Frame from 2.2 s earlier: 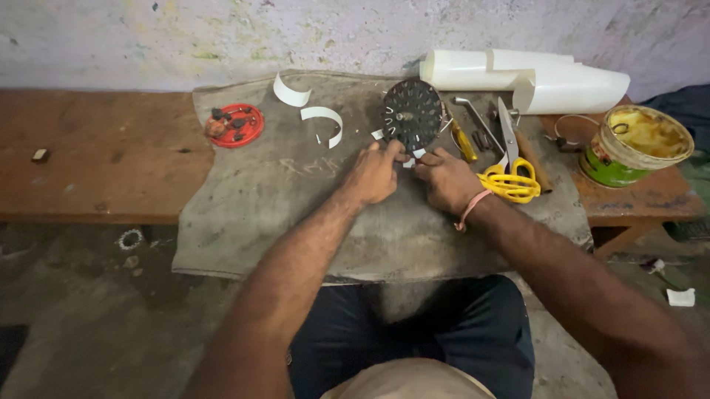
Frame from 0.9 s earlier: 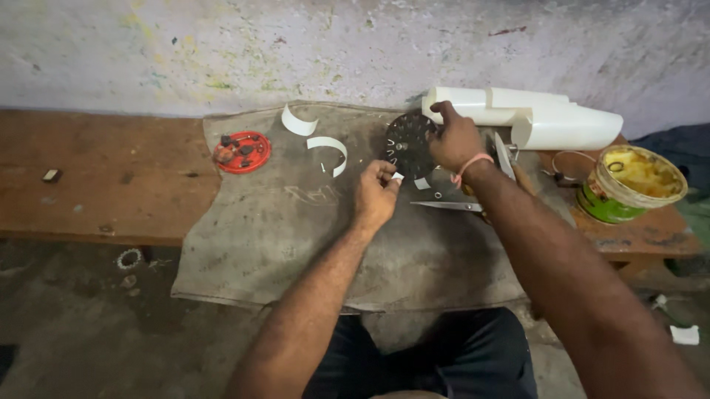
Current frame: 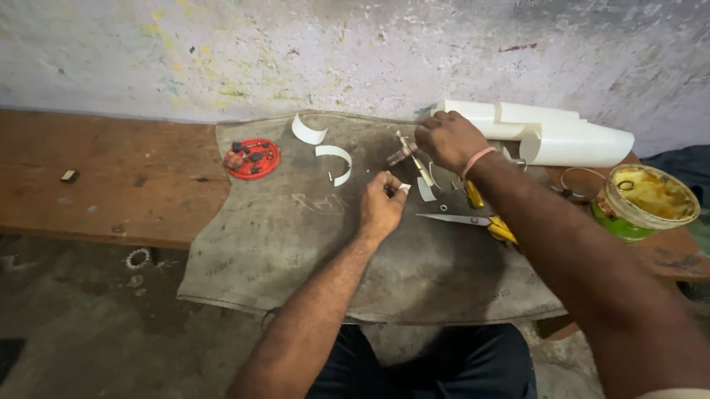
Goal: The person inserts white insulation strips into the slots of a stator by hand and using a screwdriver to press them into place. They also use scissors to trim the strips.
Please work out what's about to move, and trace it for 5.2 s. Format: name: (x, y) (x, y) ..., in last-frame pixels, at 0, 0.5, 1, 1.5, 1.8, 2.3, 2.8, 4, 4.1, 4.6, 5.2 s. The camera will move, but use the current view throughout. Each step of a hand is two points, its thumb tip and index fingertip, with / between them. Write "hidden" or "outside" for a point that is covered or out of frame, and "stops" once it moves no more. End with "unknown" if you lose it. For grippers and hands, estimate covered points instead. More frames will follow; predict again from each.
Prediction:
black round stator with metal shaft: (409, 152) (405, 140) (406, 145) (403, 144) (411, 147) (417, 145) (421, 140) (419, 135) stops
small white insulation piece: (405, 188) (399, 186) (403, 186) (407, 187) (405, 186) (399, 181) (414, 156) (432, 149) (433, 151) (437, 149) (437, 145)
left hand: (406, 188)/(399, 187) (399, 187)/(391, 188) (404, 181)/(395, 186) (408, 184)/(398, 187) (407, 184)/(399, 186) (398, 181)/(398, 174) (412, 162)/(411, 162) (427, 151)/(428, 137) (428, 151)/(426, 132) (436, 148)/(428, 145) (435, 150)/(425, 147)
right hand: (424, 146)/(421, 139) (403, 141)/(418, 136) (411, 162)/(415, 146) (415, 146)/(408, 135) (443, 152)/(431, 128) (421, 168)/(435, 144) (435, 166)/(449, 137) (446, 167)/(450, 160) stops

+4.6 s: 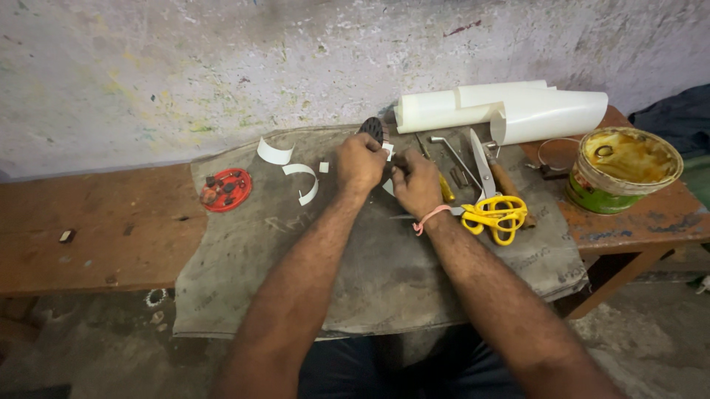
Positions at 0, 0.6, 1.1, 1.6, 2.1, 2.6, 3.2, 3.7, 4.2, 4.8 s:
black round stator with metal shaft: (373, 135) (373, 136) (373, 135) (370, 145) (366, 153) stops
small white insulation piece: (387, 150) (387, 146) (387, 146) (383, 177) (378, 209) (387, 219) (383, 219) (382, 221) stops
left hand: (385, 149)/(378, 147) (386, 151)/(376, 149) (384, 147)/(375, 148) (380, 178)/(370, 176) (378, 216)/(373, 209) (382, 214)/(385, 211) (381, 215)/(376, 211) (373, 216)/(373, 215) (371, 221)/(373, 219) (371, 222)/(372, 221)
right hand: (396, 168)/(397, 158) (400, 166)/(401, 156) (402, 166)/(402, 156) (401, 158)/(402, 157) (397, 209)/(398, 199) (411, 205)/(408, 193) (387, 222)/(388, 211) (388, 218)/(382, 212) (388, 218)/(388, 217) (389, 220)/(390, 220)

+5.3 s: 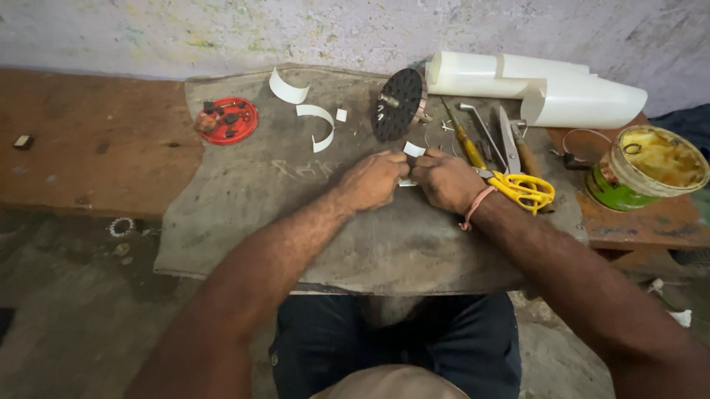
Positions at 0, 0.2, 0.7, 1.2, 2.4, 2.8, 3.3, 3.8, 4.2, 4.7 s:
small white insulation piece: (407, 182) (407, 181) (413, 176) (411, 169) (417, 173) (414, 168) stops
yellow-handled scissors: (491, 177) (492, 175) (513, 171) (511, 161) (493, 186) (494, 183) (486, 183) (482, 184) (484, 188) (489, 192)
left hand: (396, 181)/(400, 179) (392, 184)/(400, 180) (403, 185)/(404, 178) (417, 178)/(405, 173) (415, 191)/(410, 182) (422, 198)/(408, 176) (407, 179)/(403, 153) (393, 176)/(411, 142) (392, 174)/(408, 147) (398, 169)/(408, 153)
right hand: (423, 185)/(418, 181) (429, 188)/(420, 182) (471, 169)/(471, 161) (476, 144)/(480, 126) (432, 174)/(430, 168) (438, 159)/(435, 150) (434, 181)/(419, 164) (434, 186)/(414, 166) (434, 188)/(415, 171) (440, 196)/(421, 178)

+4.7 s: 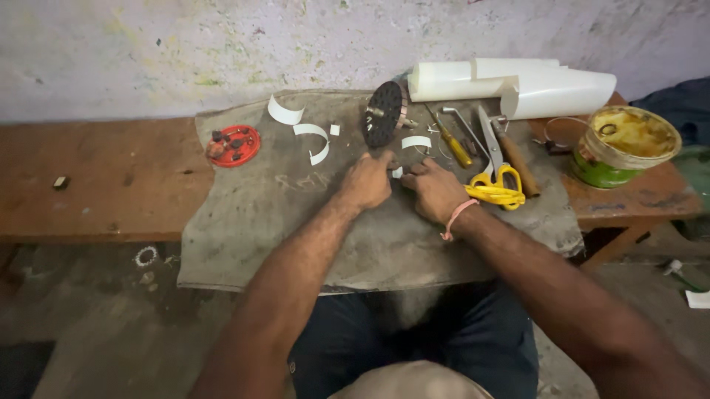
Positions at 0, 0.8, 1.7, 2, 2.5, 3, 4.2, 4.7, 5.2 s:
small white insulation piece: (397, 172) (396, 168) (411, 162) (409, 166) (410, 174) (406, 166) (420, 157) stops
yellow-handled scissors: (468, 190) (493, 159) (488, 163) stops
left hand: (383, 177)/(391, 162) (394, 169)/(393, 147) (406, 164)/(404, 160) (403, 166)/(403, 162) (404, 175)/(404, 169) (400, 164)/(398, 163) (390, 133)/(382, 123) (386, 114)/(376, 108) (395, 100)/(390, 91)
right hand: (423, 198)/(404, 184) (419, 156)/(416, 148) (415, 165)/(414, 152) (414, 167)/(413, 160) (413, 173)/(417, 175) (409, 176)/(408, 158) (419, 164)/(426, 155) stops

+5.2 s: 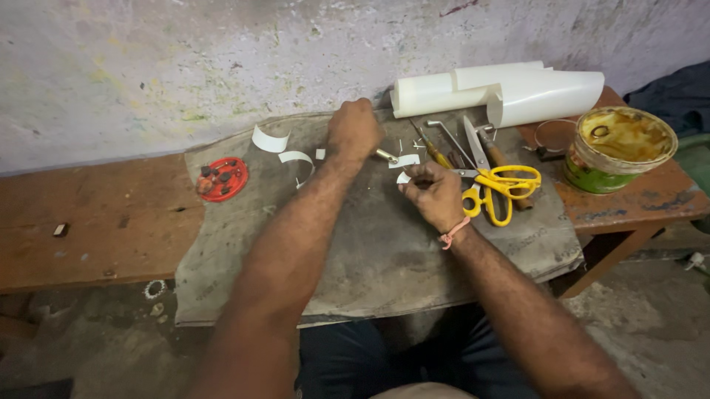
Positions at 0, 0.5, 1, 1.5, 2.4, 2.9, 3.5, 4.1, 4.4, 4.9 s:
black round stator with metal shaft: (357, 140) (362, 142) (344, 139) (329, 128) stops
small white insulation piece: (403, 177) (398, 175) (372, 153) (333, 139) (329, 143) (329, 144) (329, 144) (333, 141) (337, 143) (331, 145)
left hand: (371, 123)/(366, 115) (363, 168)/(351, 158) (346, 146)/(340, 140) (321, 146)/(319, 134) (323, 145)/(321, 137) (325, 146)/(322, 140) (326, 146)/(324, 139) stops
right hand: (402, 186)/(408, 174) (399, 184)/(404, 173) (375, 160)/(379, 150) (336, 145)/(339, 135) (337, 147)/(340, 141) (336, 150)/(338, 141) (336, 151)/(337, 141) (339, 147)/(342, 139) (343, 148)/(345, 143) (338, 145)/(339, 141)

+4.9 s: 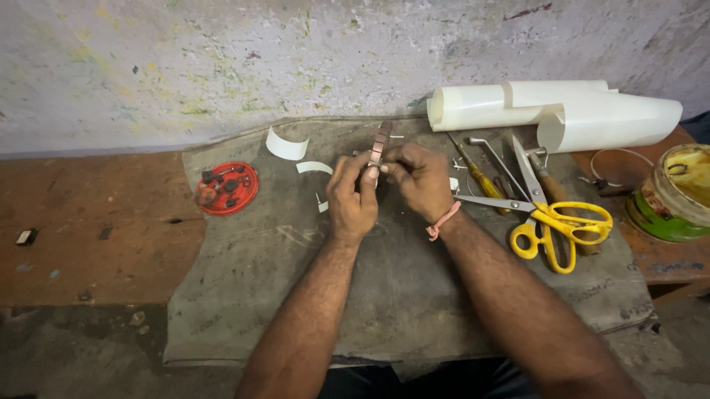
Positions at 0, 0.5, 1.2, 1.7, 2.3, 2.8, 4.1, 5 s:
black round stator with metal shaft: (378, 150) (378, 151) (393, 163) (391, 161) (386, 159) (384, 153) (377, 152) (376, 151)
left hand: (371, 166)/(371, 153) (374, 169)/(372, 151) (405, 188)/(384, 158) (402, 187)/(386, 159) (395, 181)/(385, 155) (386, 172)/(376, 154) (376, 169)/(370, 148) (374, 170)/(365, 154)
right hand: (384, 166)/(385, 161) (386, 165)/(390, 165) (413, 171)/(414, 170) (408, 172)/(408, 166) (406, 160)/(402, 163) (397, 159)/(394, 161) (389, 170)/(387, 156) (390, 178)/(383, 156)

